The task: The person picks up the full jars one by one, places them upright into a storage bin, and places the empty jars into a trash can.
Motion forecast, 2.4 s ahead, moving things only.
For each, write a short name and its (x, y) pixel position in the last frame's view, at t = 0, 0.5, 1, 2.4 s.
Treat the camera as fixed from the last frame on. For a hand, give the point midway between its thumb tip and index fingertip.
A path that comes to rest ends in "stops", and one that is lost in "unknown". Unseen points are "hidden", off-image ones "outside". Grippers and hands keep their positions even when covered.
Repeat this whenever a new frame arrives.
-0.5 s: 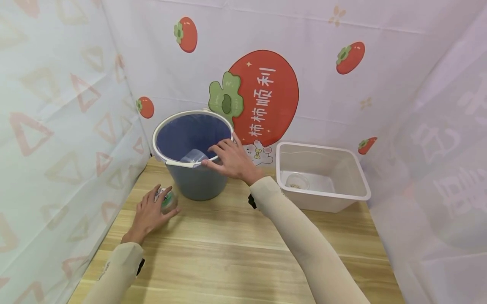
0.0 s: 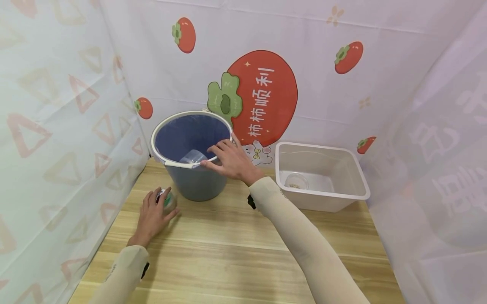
small jar with green contents and white-purple lid: (166, 198) (165, 198) (164, 198) (133, 134)
left hand: (172, 201) (170, 199) (168, 199) (145, 137)

